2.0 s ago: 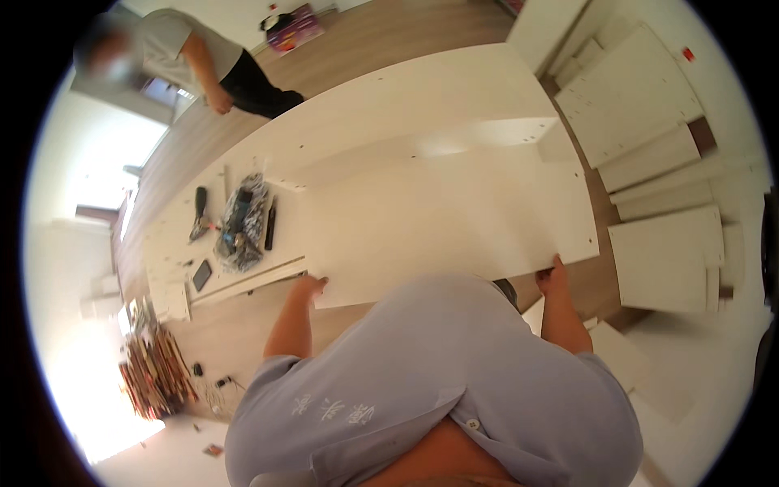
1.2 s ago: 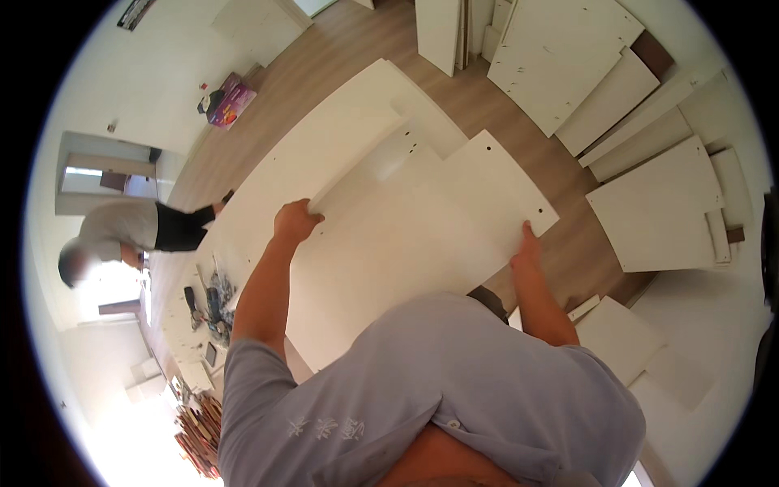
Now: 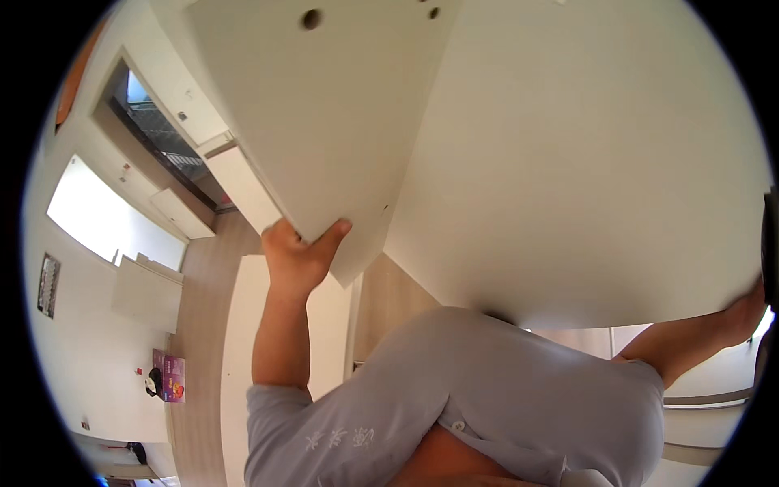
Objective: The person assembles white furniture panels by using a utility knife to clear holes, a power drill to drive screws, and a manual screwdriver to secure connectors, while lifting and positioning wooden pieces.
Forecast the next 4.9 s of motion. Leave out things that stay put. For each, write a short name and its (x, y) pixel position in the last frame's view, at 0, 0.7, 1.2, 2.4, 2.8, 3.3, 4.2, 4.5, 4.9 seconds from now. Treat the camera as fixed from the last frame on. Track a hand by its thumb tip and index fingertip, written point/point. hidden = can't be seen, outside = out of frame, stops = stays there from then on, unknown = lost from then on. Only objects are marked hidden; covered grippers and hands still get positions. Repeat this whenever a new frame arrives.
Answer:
white T-shaped panel assembly: (511, 158) (487, 178) (439, 194) (460, 173) (465, 180) (463, 192) (439, 174) (430, 170) (404, 165)
left hand: (340, 222)/(326, 209) (395, 176)/(390, 171) (370, 203)/(368, 203) (420, 173)/(414, 173) (429, 184)/(424, 183) (413, 220)/(408, 219) (350, 306)/(330, 306) (354, 300)/(332, 306) (348, 281)/(324, 295)
right hand: (755, 276)/(757, 250) (553, 171)/(570, 167) (484, 159)/(488, 147) (505, 143)/(509, 141) (516, 156)/(519, 152) (524, 165)/(523, 159) (441, 147)/(437, 143) (407, 142)/(405, 141) (373, 131)/(369, 128)

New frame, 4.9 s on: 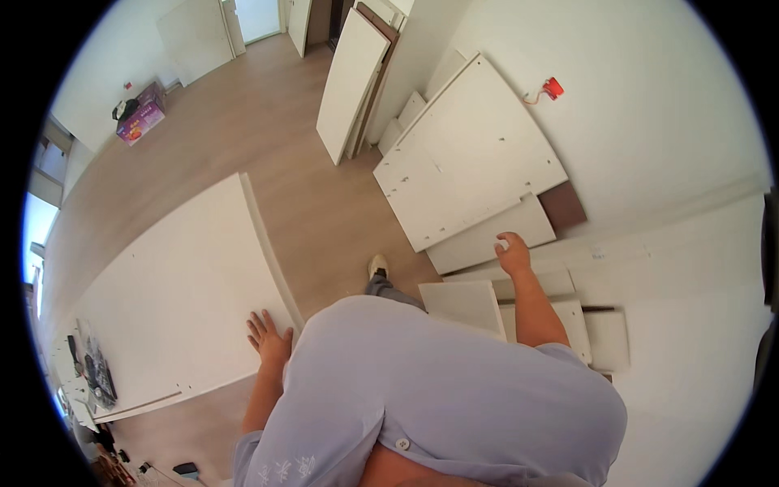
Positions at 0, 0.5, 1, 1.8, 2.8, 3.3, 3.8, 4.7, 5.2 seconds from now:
large white grooved panel with connector pins: (469, 152) (469, 152) (471, 176) (461, 157) (385, 187) (368, 168) (302, 132) (231, 103) (208, 127)
left hand: (290, 333)/(261, 312) (284, 317)/(252, 306) (268, 304)/(244, 302) (271, 292)/(259, 301) (369, 99)/(375, 95) (322, 70)/(318, 71) (182, 60)/(199, 69) (162, 129)/(168, 134) (177, 157)/(178, 168)
right hand: (498, 244)/(502, 236) (540, 164)/(550, 154) (551, 178)/(563, 166) (530, 186)/(540, 180) (456, 252)/(461, 239) (476, 197)/(479, 183) (402, 94)/(399, 85) (259, 21)/(256, 15) (205, 53)/(201, 48)

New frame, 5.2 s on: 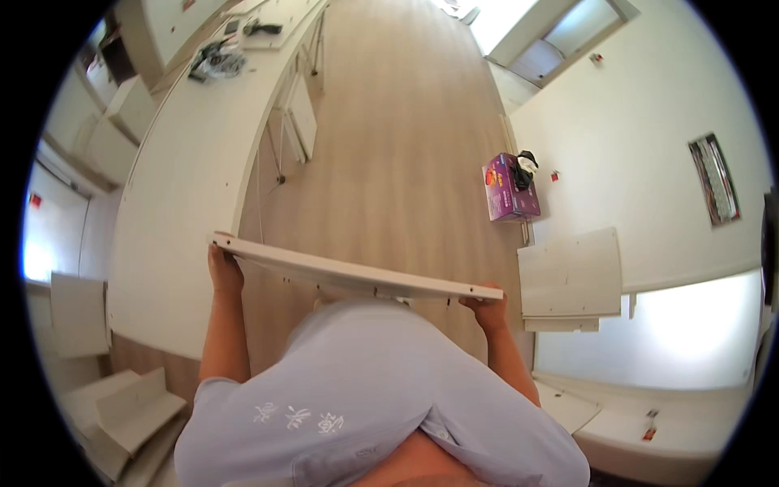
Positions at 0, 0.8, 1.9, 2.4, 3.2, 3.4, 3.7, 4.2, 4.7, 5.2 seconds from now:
large white grooved panel with connector pins: (355, 278) (357, 247) (319, 245) (319, 231) (364, 234) (364, 236) (371, 253) (372, 253) (342, 228) (300, 226)
left hand: (211, 249)/(229, 240) (208, 255)/(218, 244) (286, 298)/(286, 302) (337, 345)/(337, 350) (434, 342)/(434, 347) (436, 348)/(436, 351) (438, 332)/(438, 333) (415, 268)/(421, 260) (389, 246)/(376, 231) (387, 284)/(365, 269)
right hand: (460, 302)/(473, 295) (452, 231)/(453, 224) (415, 222)/(418, 212) (407, 189)/(401, 180) (438, 187)/(414, 179) (435, 191)/(417, 177) (413, 206)/(400, 198) (371, 202)/(361, 202) (377, 179)/(362, 184) (427, 99)/(406, 113)

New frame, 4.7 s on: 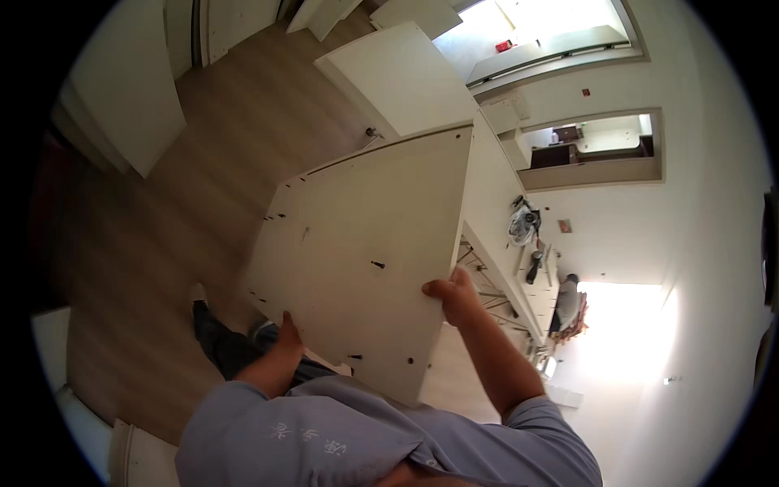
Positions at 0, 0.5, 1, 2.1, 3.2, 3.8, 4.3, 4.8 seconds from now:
large white grooved panel with connector pins: (355, 250) (418, 186) (456, 162) (427, 160) (437, 162) (453, 168) (449, 153) (450, 150)
left hand: (291, 303)/(312, 299) (268, 264)/(294, 253) (284, 189)/(305, 178) (320, 160)/(322, 169) (368, 159)/(361, 172) (378, 163)/(371, 174) (387, 157)/(378, 173) (394, 156)/(387, 171)
right hand: (426, 288)/(419, 274) (525, 341)/(517, 315) (522, 279)/(511, 282) (481, 242)/(471, 256) (457, 276)/(451, 283) (472, 272)/(465, 284) (476, 264)/(466, 274) (479, 260)/(470, 267)

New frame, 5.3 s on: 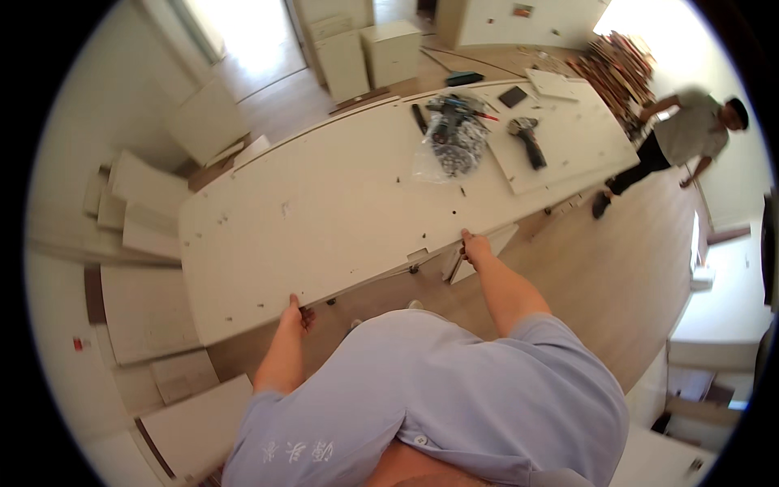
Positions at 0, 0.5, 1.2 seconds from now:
right hand: (463, 231)/(463, 246) (457, 343)/(463, 350) (502, 310)/(502, 313)

